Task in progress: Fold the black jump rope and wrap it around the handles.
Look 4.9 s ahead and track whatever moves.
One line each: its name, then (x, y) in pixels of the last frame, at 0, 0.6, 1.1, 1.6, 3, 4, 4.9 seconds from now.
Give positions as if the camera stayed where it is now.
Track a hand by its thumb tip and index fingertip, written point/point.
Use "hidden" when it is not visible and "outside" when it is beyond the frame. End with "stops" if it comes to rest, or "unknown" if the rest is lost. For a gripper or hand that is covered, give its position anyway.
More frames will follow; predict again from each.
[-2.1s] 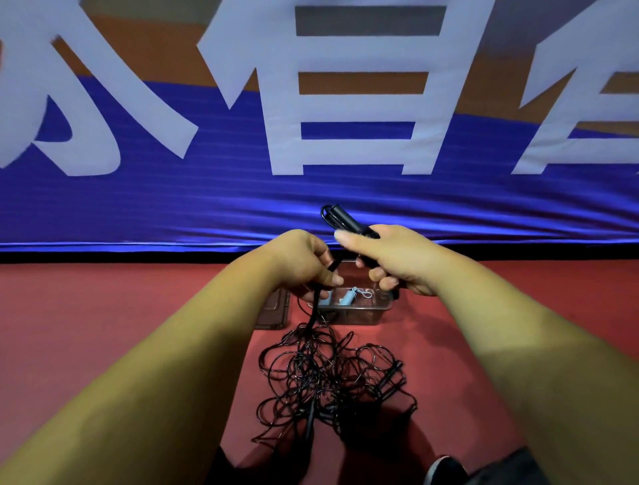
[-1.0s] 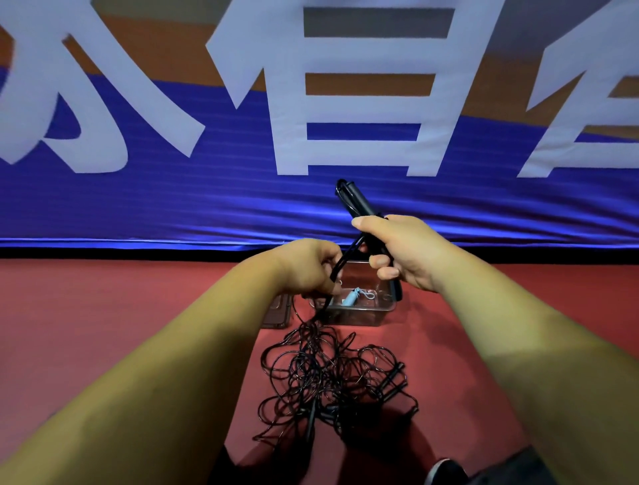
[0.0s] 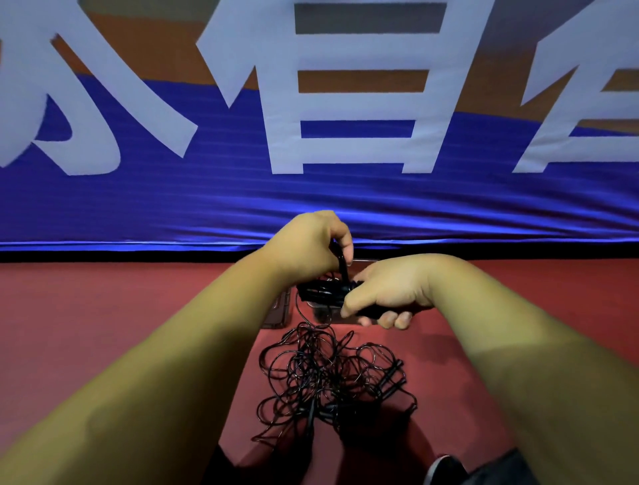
black jump rope: (349, 297) (363, 257) (362, 244) (365, 227) (363, 229) (358, 243) (345, 300)
left hand: (333, 263)/(348, 261) (342, 271)/(338, 262) (326, 289)/(338, 273) (358, 267)/(347, 252) (325, 277)/(309, 267) (314, 288)/(321, 285) (321, 258)/(338, 255)
right hand: (347, 317)/(352, 314) (354, 268)/(367, 277) (351, 254)/(363, 258) (360, 231)/(362, 243) (340, 240)/(353, 245) (342, 213)/(347, 234) (324, 298)/(330, 312)

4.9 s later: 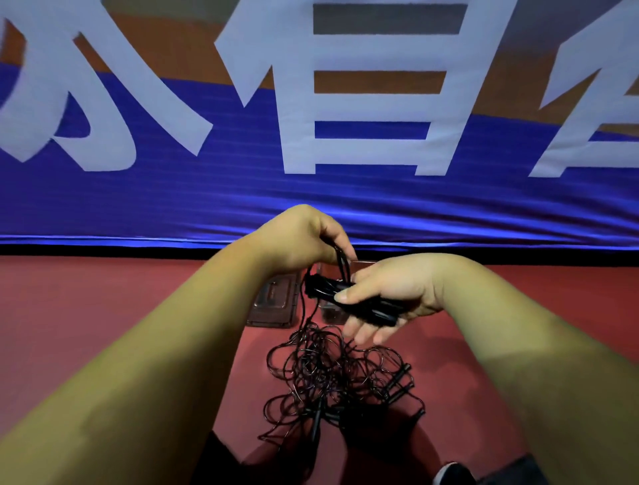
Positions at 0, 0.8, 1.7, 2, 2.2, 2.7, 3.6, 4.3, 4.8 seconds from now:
black jump rope: (359, 302) (369, 251) (365, 250) (362, 311) (365, 312) (383, 257) (376, 258) (373, 243) (372, 243)
left hand: (336, 259)/(354, 256) (328, 268)/(324, 276) (338, 268)/(331, 275) (323, 283)/(336, 285) (343, 277)/(349, 276) (334, 281)/(331, 273) (340, 262)/(337, 272) (338, 254)/(349, 256) (341, 253)/(345, 267)
right hand: (338, 299)/(343, 313) (352, 241)/(354, 250) (343, 234)/(347, 259) (342, 317)/(355, 336) (343, 321)/(361, 331) (369, 256)/(377, 263) (362, 249)/(365, 257) (355, 220)/(360, 232) (349, 222)/(358, 235)

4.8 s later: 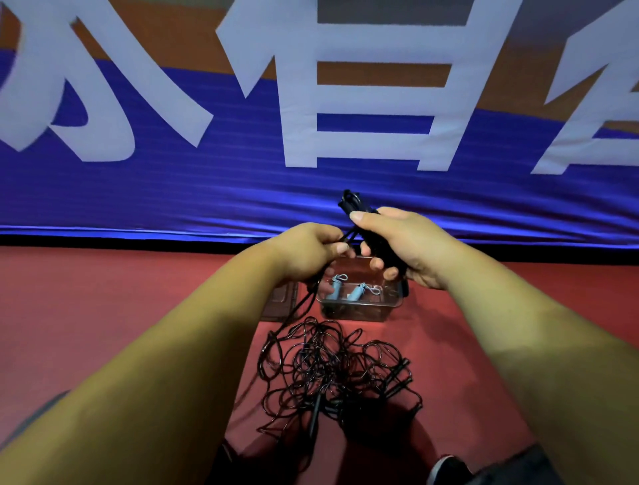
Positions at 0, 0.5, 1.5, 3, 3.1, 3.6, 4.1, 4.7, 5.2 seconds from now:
black jump rope: (374, 237) (374, 244) (362, 301) (374, 248) (374, 250) (372, 250) (392, 208) (451, 205) (378, 238)
left hand: (343, 247)/(346, 261) (329, 270)/(328, 268) (338, 260)/(356, 257) (341, 267)/(355, 268) (341, 272)/(351, 271) (338, 254)/(321, 267) (320, 268)/(311, 278) (290, 313)/(262, 306) (348, 255)/(361, 237)
right hand: (351, 215)/(360, 229) (351, 224)/(361, 236) (334, 298)/(348, 313) (358, 212)/(359, 239) (356, 214)/(358, 240) (346, 217)/(349, 240) (381, 176)/(371, 200) (461, 179)/(445, 188) (358, 208)/(352, 232)

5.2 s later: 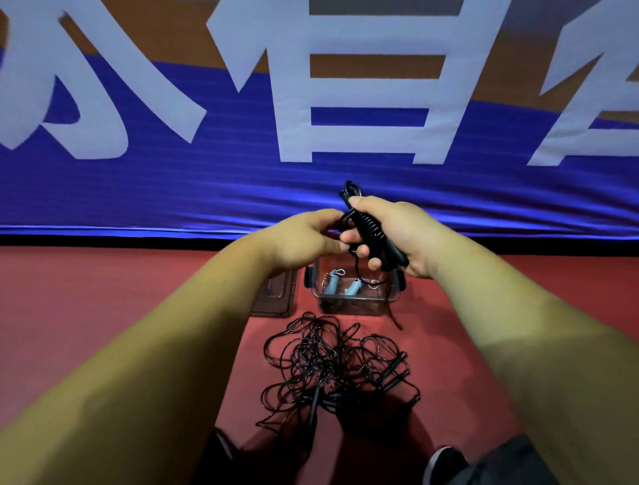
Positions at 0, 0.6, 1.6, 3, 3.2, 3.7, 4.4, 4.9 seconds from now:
black jump rope: (372, 232) (377, 241) (350, 319) (360, 232) (360, 232) (363, 232) (355, 275) (363, 287)
left hand: (343, 249)/(356, 231) (349, 252)/(348, 266) (312, 293)/(333, 291) (330, 251)/(335, 261) (316, 271)/(326, 263) (332, 258)/(318, 264) (308, 262)/(317, 263) (340, 259)/(352, 258)
right hand: (351, 201)/(346, 226) (348, 214)/(355, 231) (318, 317)/(334, 329) (343, 237)/(356, 236) (342, 237)/(352, 240) (339, 193)/(339, 215) (314, 254)/(326, 289) (332, 266)/(346, 291)

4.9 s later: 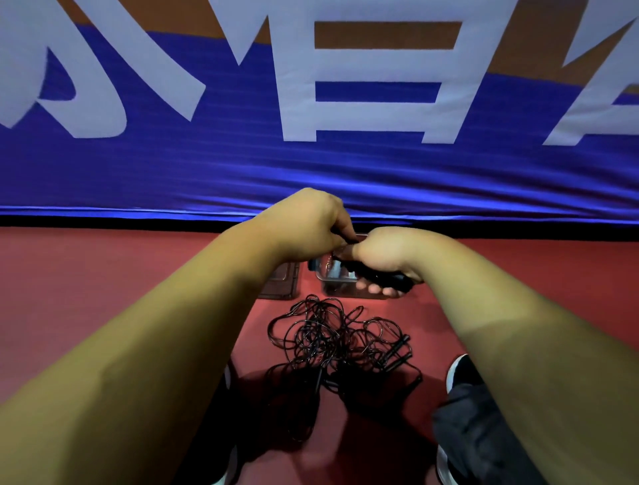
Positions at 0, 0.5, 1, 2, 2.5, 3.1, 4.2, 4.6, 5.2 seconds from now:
black jump rope: (367, 270) (370, 268) (369, 251) (364, 245) (357, 246) (345, 253) (345, 282) (353, 270) (357, 254)
left hand: (344, 242)/(357, 240) (325, 243)/(324, 248) (334, 218)/(331, 230) (344, 225)/(335, 236) (323, 239)/(320, 253) (314, 258)/(306, 267) (312, 235)/(336, 240) (311, 232)/(337, 222) (337, 221)/(325, 222)
right hand: (336, 249)/(350, 274) (344, 250)/(352, 267) (344, 231)/(351, 246) (332, 197)/(343, 242) (341, 220)/(339, 248) (315, 226)/(319, 258) (308, 269)/(321, 280) (324, 245)/(327, 248) (335, 229)/(340, 239)

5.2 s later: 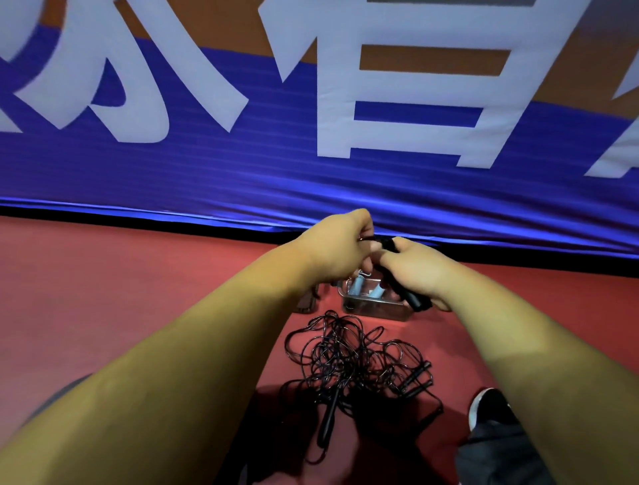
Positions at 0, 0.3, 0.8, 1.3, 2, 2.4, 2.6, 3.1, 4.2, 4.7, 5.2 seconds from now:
black jump rope: (394, 277) (399, 275) (393, 262) (399, 272) (400, 294) (394, 300) (397, 299) (392, 319) (388, 287) (400, 255) (400, 253)
left hand: (377, 243)/(365, 243) (380, 220)/(365, 245) (346, 255)/(357, 262) (359, 269)/(343, 272) (352, 259)/(362, 253) (328, 301)/(324, 290) (334, 293)/(328, 289) (347, 268)/(370, 273) (348, 222)/(356, 218) (360, 212)/(374, 215) (382, 196)/(386, 203)
right hand: (371, 249)/(375, 260) (369, 247)/(370, 252) (369, 219)/(365, 251) (375, 244)/(375, 274) (377, 280)/(352, 300) (367, 292)/(351, 308) (370, 293)/(349, 310) (352, 315)/(370, 333) (357, 267)/(361, 281) (386, 217)/(377, 237) (393, 216)/(376, 240)

